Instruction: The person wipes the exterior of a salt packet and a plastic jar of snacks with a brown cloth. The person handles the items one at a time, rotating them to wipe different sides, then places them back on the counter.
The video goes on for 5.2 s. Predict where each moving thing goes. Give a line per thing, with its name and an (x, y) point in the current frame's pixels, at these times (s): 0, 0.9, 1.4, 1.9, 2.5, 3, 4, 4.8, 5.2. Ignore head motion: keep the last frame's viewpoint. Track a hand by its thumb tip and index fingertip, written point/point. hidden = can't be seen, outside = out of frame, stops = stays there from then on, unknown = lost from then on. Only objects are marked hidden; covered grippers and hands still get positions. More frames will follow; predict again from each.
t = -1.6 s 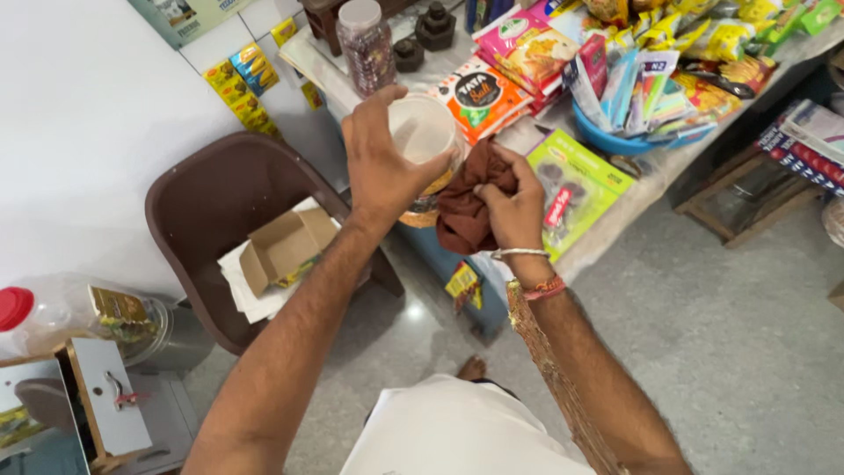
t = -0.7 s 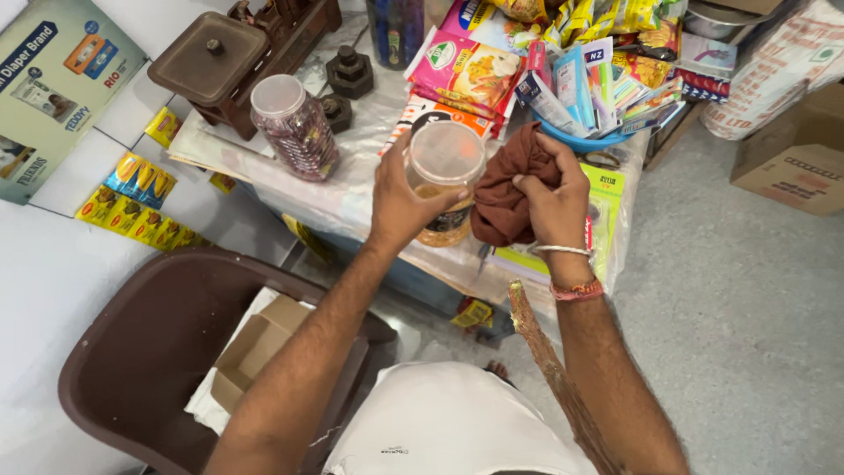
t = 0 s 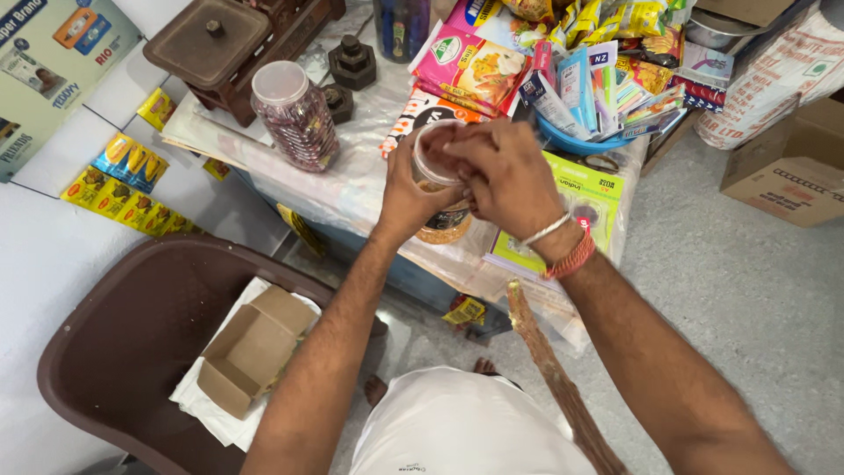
clear plastic snack jar with black label: (443, 187) (442, 187) (447, 191) (447, 185) (448, 189) (448, 184) (423, 197) (411, 193) (414, 187)
brown cloth: (459, 152) (459, 150) (451, 157) (470, 170) (474, 162) (482, 197) (430, 157) (416, 172) (403, 182)
left hand: (465, 193)/(422, 129) (458, 180)/(425, 134) (465, 193)/(427, 139) (461, 186)/(427, 134) (465, 192)/(426, 139) (465, 189)/(425, 135) (420, 222)/(382, 138) (401, 221)/(368, 139) (395, 206)/(361, 140)
right hand: (463, 169)/(449, 147) (461, 171)/(447, 158) (425, 126)/(422, 120) (456, 170)/(453, 159) (456, 117)/(454, 114) (489, 176)/(491, 160) (425, 127)/(407, 114) (396, 138)/(396, 123) (399, 194)/(395, 154)

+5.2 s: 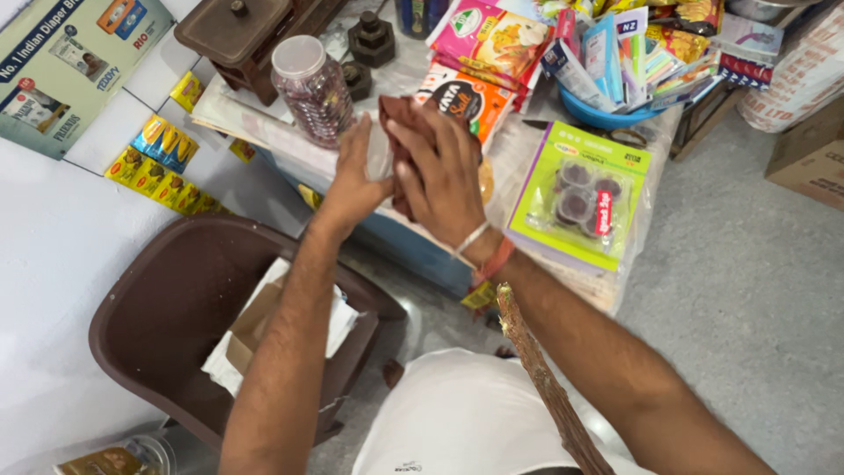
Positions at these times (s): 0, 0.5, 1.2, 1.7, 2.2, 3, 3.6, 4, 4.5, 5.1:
clear plastic snack jar with black label: (422, 161) (438, 179) (443, 183) (436, 181) (437, 161) (427, 176) (429, 184) (417, 168) (426, 159) (438, 168)
brown cloth: (406, 152) (431, 140) (442, 134) (456, 135) (449, 130) (424, 134) (410, 127) (419, 146) (451, 149) (434, 126)
left hand: (403, 181)/(368, 114) (415, 166)/(396, 108) (439, 159)/(403, 125) (440, 154)/(393, 122) (425, 151)/(397, 102) (413, 136)/(382, 107) (417, 143)/(376, 114) (407, 134)/(368, 118) (438, 156)/(400, 100) (438, 127)/(404, 93)
right hand: (403, 165)/(398, 123) (418, 103)/(407, 99) (449, 111)/(435, 111) (462, 126)/(459, 109) (451, 114)/(448, 94) (427, 104)/(418, 93) (403, 96)/(391, 105) (417, 149)/(418, 126) (461, 132)/(458, 118) (438, 93)/(432, 75)

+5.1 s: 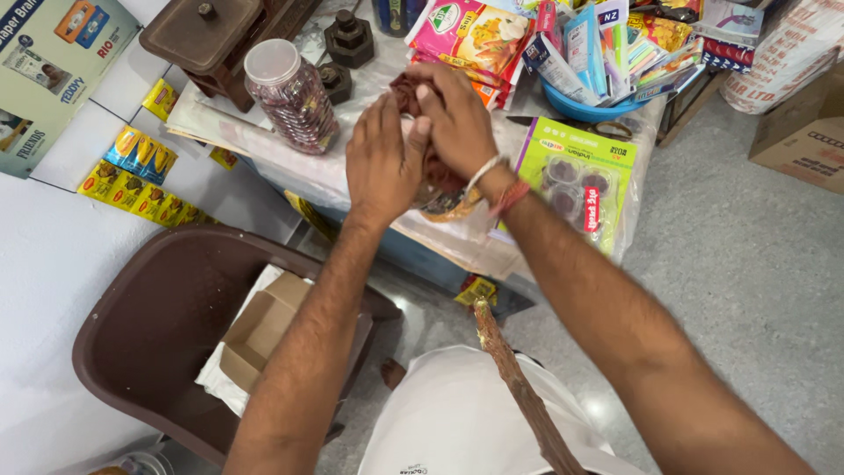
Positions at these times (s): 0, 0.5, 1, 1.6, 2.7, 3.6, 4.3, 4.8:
clear plastic snack jar with black label: (427, 169) (412, 163) (426, 190) (435, 177) (440, 176) (434, 172) (417, 165) (411, 157)
brown cloth: (422, 125) (401, 142) (408, 127) (479, 179) (438, 141) (450, 153) (438, 157) (440, 173)
left hand: (426, 126)/(390, 91) (391, 108)/(356, 95) (426, 129)/(378, 93) (462, 163)/(412, 111) (447, 181)/(392, 99) (445, 166)/(405, 109) (431, 167)/(386, 115) (422, 145)/(362, 111)
right hand: (425, 90)/(418, 72) (408, 138)/(409, 97) (406, 100)/(389, 101) (478, 189)/(498, 158) (421, 108)/(410, 104) (460, 134)/(452, 120) (450, 145)/(448, 130) (439, 178)/(449, 148)

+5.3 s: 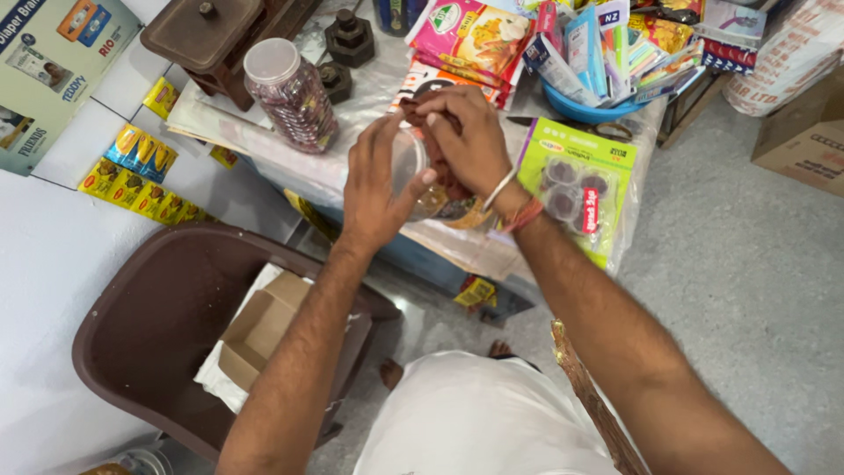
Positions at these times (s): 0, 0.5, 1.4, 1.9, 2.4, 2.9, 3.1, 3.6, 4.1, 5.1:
clear plastic snack jar with black label: (429, 178) (414, 160) (422, 163) (414, 158) (409, 169) (421, 185) (427, 180) (423, 173) (410, 174) (422, 191)
brown cloth: (435, 145) (449, 168) (437, 129) (428, 141) (424, 155) (461, 173) (477, 164) (477, 178) (422, 169) (477, 181)
left hand: (433, 174)/(392, 112) (430, 157)/(379, 111) (429, 183)/(384, 102) (420, 157)/(379, 94) (410, 165)/(354, 118) (405, 178)/(367, 127) (411, 172)/(355, 124) (405, 165)/(368, 127) (398, 152)/(368, 136) (397, 181)/(361, 139)
right hand: (434, 120)/(426, 110) (450, 167)/(456, 143) (420, 121)/(424, 83) (421, 134)/(423, 102) (418, 145)/(424, 120) (456, 152)/(466, 131) (470, 141)/(486, 124) (474, 158)/(493, 136) (425, 160)/(434, 127) (474, 141)/(489, 129)

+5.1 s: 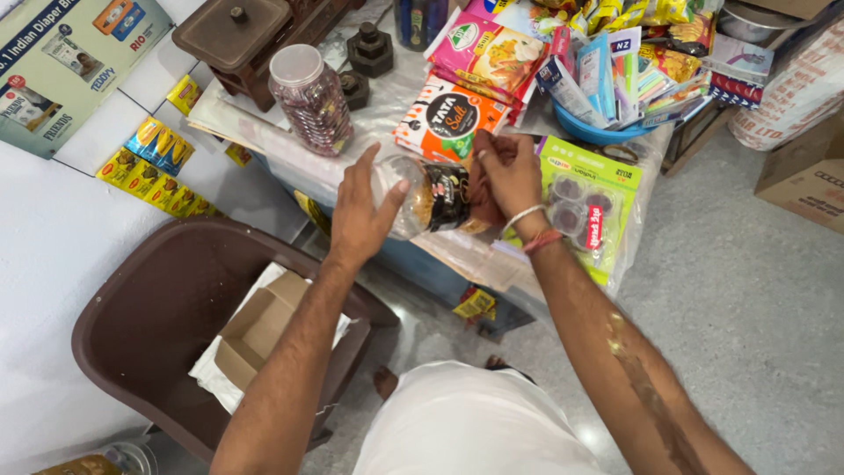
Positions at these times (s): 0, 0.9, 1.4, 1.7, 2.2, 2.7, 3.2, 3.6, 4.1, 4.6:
clear plastic snack jar with black label: (433, 197) (437, 193) (425, 194) (432, 196) (428, 190) (435, 201) (424, 194) (424, 198) (393, 149) (405, 147)
brown cloth: (485, 191) (446, 164) (460, 186) (486, 181) (468, 186) (449, 180) (467, 192) (495, 185) (486, 196) (484, 212)
left hand: (409, 186)/(376, 143) (421, 189)/(388, 148) (402, 177)/(367, 152) (411, 184)/(382, 150) (410, 170)/(363, 142) (428, 205)/(383, 147) (396, 173)/(364, 165) (378, 168)/(355, 143) (335, 130)/(297, 105) (326, 122)/(296, 93)
right hand: (484, 152)/(499, 141) (430, 148)/(430, 126) (456, 176)/(466, 147) (477, 157)/(498, 135) (464, 164)/(481, 137) (427, 150)/(429, 137) (462, 172)/(474, 148) (480, 151)/(481, 146) (495, 146)/(468, 146) (497, 143)/(467, 149)

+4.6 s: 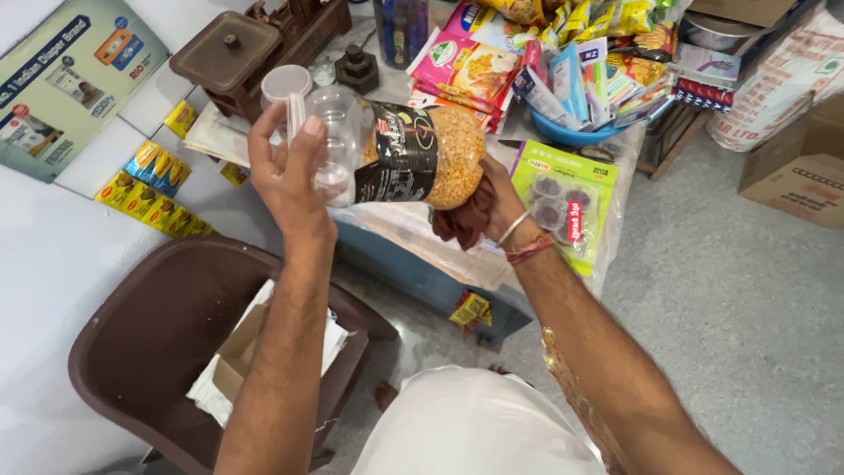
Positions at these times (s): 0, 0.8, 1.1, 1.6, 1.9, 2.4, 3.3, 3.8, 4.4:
clear plastic snack jar with black label: (385, 153) (385, 142) (394, 149) (394, 126) (374, 123) (391, 144) (363, 123) (384, 99) (398, 96)
brown cloth: (466, 214) (477, 167) (492, 153) (460, 198) (455, 163) (482, 149) (445, 169) (456, 147) (472, 150)
left hand: (311, 132)/(285, 109) (332, 118)/(295, 95) (302, 118)/(298, 107) (309, 111)/(294, 95) (343, 118)/(286, 92) (380, 163)/(311, 109) (389, 138)/(327, 124) (415, 118)/(346, 80) (411, 104)/(348, 54)
right hand: (474, 149)/(447, 156) (486, 119)/(479, 108) (479, 97)/(451, 104) (471, 136)/(434, 142) (479, 120)/(456, 115) (472, 101)/(451, 93) (432, 153)/(468, 113) (452, 87)/(453, 92) (481, 93)/(452, 95)

